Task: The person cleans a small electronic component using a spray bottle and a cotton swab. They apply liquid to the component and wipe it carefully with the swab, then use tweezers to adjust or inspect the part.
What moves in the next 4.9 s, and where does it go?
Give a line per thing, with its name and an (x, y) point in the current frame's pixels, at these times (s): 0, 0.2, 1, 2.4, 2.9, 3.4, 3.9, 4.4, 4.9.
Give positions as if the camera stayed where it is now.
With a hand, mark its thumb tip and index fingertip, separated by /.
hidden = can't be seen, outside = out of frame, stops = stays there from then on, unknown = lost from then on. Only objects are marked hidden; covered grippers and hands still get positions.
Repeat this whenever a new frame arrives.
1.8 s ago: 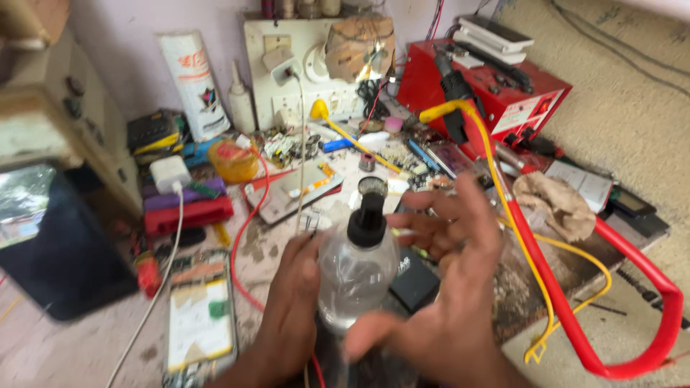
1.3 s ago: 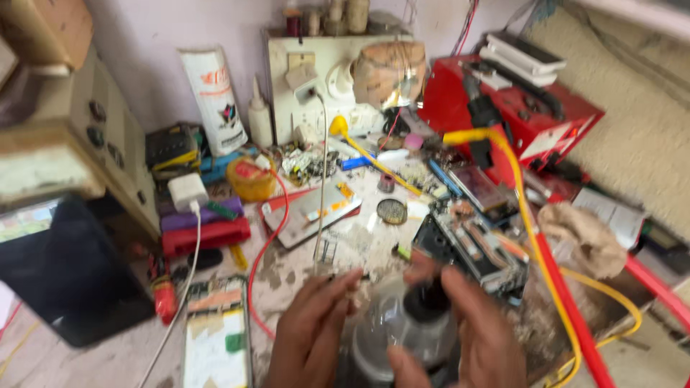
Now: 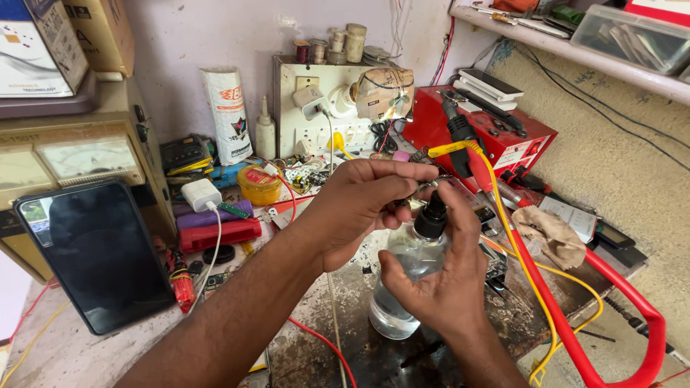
small black circuit board: (418, 191) (414, 193) (405, 196) (409, 176) (407, 178) (411, 179) (412, 180) (414, 181) (406, 180)
left hand: (408, 186)/(430, 177) (410, 185)/(429, 178) (406, 184)/(423, 177) (407, 193)/(420, 152) (403, 195)/(423, 160) (409, 190)/(425, 167) (411, 192)/(427, 167) (414, 190)/(432, 171) (399, 176)/(426, 166)
right hand: (386, 258)/(447, 187) (382, 256)/(440, 187) (382, 250)/(433, 183) (382, 246)/(434, 176) (379, 241)/(431, 173) (379, 241)/(430, 174) (380, 240)/(433, 176) (381, 243)/(434, 181) (385, 252)/(446, 186)

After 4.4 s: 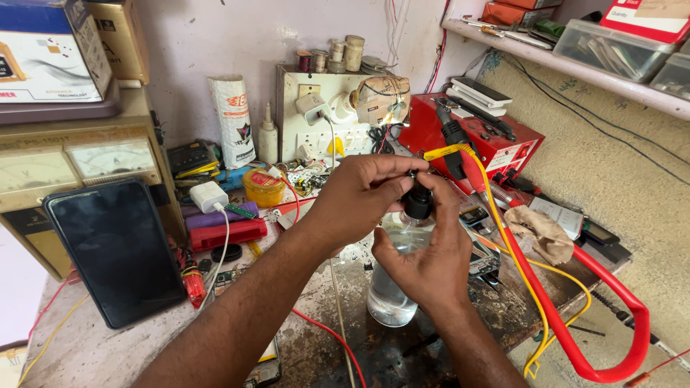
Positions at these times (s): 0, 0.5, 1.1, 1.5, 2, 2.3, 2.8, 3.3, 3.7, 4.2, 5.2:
clear spray bottle with black nozzle: (402, 255) (405, 257) (401, 256) (405, 254) (397, 251) (347, 240) (332, 232) (319, 225) stops
small black circuit board: (410, 177) (402, 176) (393, 189) (391, 196) (355, 137) (329, 126) (384, 137) (440, 223) (400, 240) (395, 240) (414, 246)
disassembled phone frame with copper strips: (482, 259) (482, 259) (482, 259) (482, 259) (482, 259) (482, 259) (482, 259) (461, 229) (448, 232) (434, 235) (489, 236)
left hand: (409, 184)/(425, 168) (395, 173)/(420, 163) (396, 177)/(416, 173) (401, 176)/(413, 174) (346, 133)/(360, 125) (326, 117)/(337, 106) (383, 122)/(402, 107) (435, 214)/(449, 206) (404, 234)/(412, 230) (395, 233)/(404, 226) (416, 239)/(428, 234)
right hand: (380, 233)/(427, 175) (384, 242)/(438, 179) (375, 239)/(420, 176) (380, 240)/(436, 171) (380, 233)/(450, 162) (318, 227)/(372, 154) (296, 252)/(356, 160) (436, 229)/(438, 214) (414, 204)/(412, 193) (393, 172)/(392, 163) (485, 366)/(463, 358)

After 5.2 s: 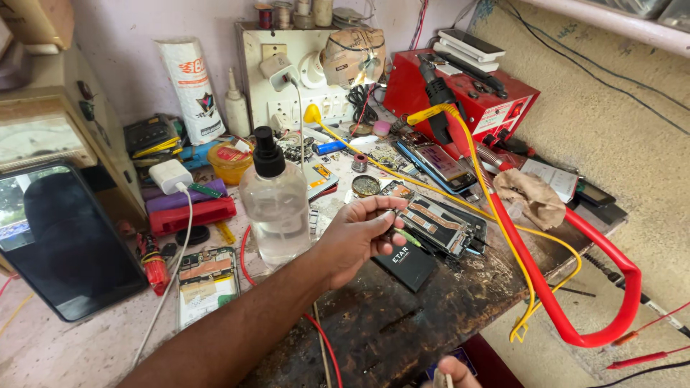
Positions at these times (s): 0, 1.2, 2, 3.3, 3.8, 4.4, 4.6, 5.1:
small black circuit board: (390, 222) (406, 223) (414, 221) (441, 225) (440, 225) (433, 221) (445, 217) (447, 220)
white and orange toothbrush: (446, 379) (432, 249) (440, 251) (465, 259) (461, 264) (455, 258) (467, 254) (476, 259)
left hand: (392, 214)/(405, 208) (409, 210)/(431, 204) (414, 215)/(438, 205) (437, 227)/(462, 207) (437, 221)/(466, 201) (435, 215)/(461, 195) (441, 218)/(470, 195) (441, 221)/(469, 195)
right hand: (466, 342)/(445, 334) (436, 250)/(432, 219) (447, 261)/(440, 228) (462, 272)/(464, 241) (464, 274)/(470, 246) (458, 264)/(465, 231) (462, 263)/(470, 231) (480, 266)/(490, 238)

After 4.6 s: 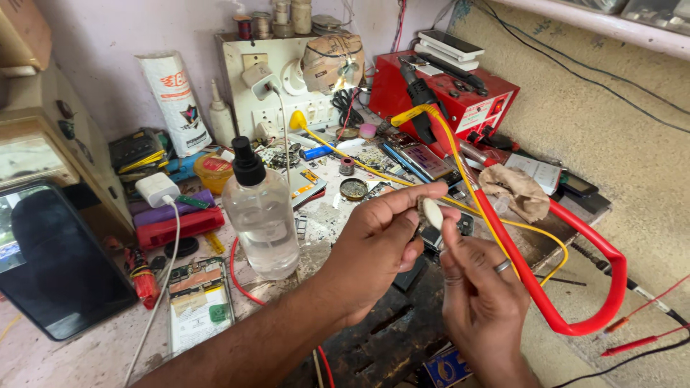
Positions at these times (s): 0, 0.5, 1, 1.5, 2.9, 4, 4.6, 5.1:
small black circuit board: (420, 214) (422, 217) (408, 215) (407, 196) (427, 207) (421, 201) (422, 207) (463, 227)
white and orange toothbrush: (445, 250) (454, 255) (446, 246) (429, 248) (459, 237) (441, 245) (438, 253) (475, 262)
left hand: (417, 216)/(445, 191) (416, 219)/(442, 191) (397, 222)/(416, 179) (401, 215)/(413, 166) (421, 216)/(439, 185) (421, 215)/(411, 164) (427, 220)/(407, 173) (456, 240)/(456, 216)
right hand: (441, 259)/(446, 227) (459, 262)/(465, 233) (450, 257)/(441, 228) (437, 257)/(432, 223) (463, 246)/(469, 210) (441, 256)/(453, 222) (439, 263)/(450, 226) (472, 272)/(494, 227)

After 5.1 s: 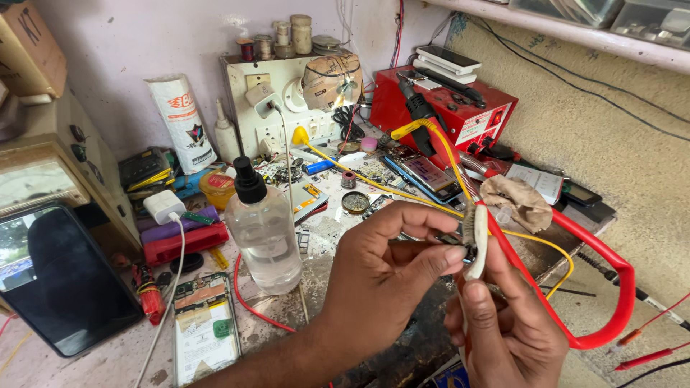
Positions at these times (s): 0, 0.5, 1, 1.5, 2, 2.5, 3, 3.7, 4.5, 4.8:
small black circuit board: (455, 244) (455, 249) (455, 250) (472, 250) (458, 245) (448, 228) (450, 231) (437, 227) (439, 244) (425, 226)
white and orange toothbrush: (471, 278) (469, 284) (469, 285) (516, 263) (507, 255) (480, 277) (472, 285) (452, 274) (463, 278) (459, 272)
left hand: (448, 257)/(448, 233) (452, 263)/(446, 239) (452, 263)/(446, 242) (448, 268)/(456, 264) (444, 256)/(450, 225) (442, 239)/(453, 204) (441, 240)/(441, 213) (432, 233)/(429, 213) (428, 249)/(428, 236) (414, 235)/(411, 226)
right hand: (469, 288)/(488, 243) (472, 296)/(485, 248) (470, 297)/(487, 248) (485, 267)/(487, 241) (470, 262)/(469, 228) (487, 287)/(483, 253) (474, 295)/(488, 266) (450, 287)/(460, 266) (463, 289)/(486, 272) (456, 283)/(473, 265)

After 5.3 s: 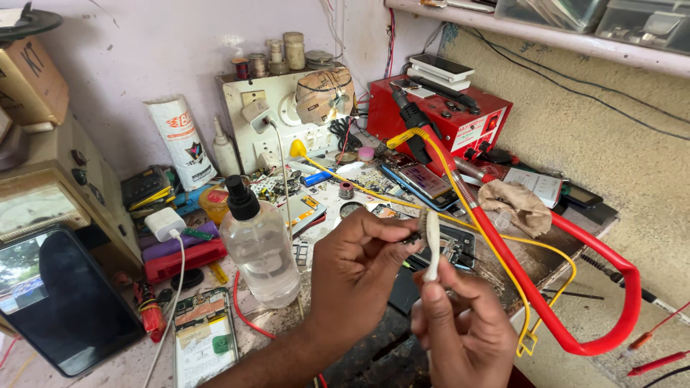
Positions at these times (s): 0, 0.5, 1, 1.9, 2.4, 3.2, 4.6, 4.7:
small black circuit board: (412, 236) (420, 241) (407, 236) (422, 242) (407, 250) (366, 285) stops
white and orange toothbrush: (430, 280) (447, 280) (432, 272) (476, 268) (453, 262) (409, 307) (412, 299) (409, 299)
left hand: (407, 243)/(402, 236) (415, 251)/(405, 246) (405, 242)/(398, 237) (420, 247)/(411, 234) (412, 261)/(419, 244) (377, 290)/(378, 288) stops
right hand: (433, 289)/(439, 266) (452, 295)/(455, 271) (433, 282)/(435, 257) (448, 269)/(453, 247) (425, 259)/(427, 249) (408, 325)/(406, 295) (413, 322)/(407, 290) (413, 322)/(408, 290)

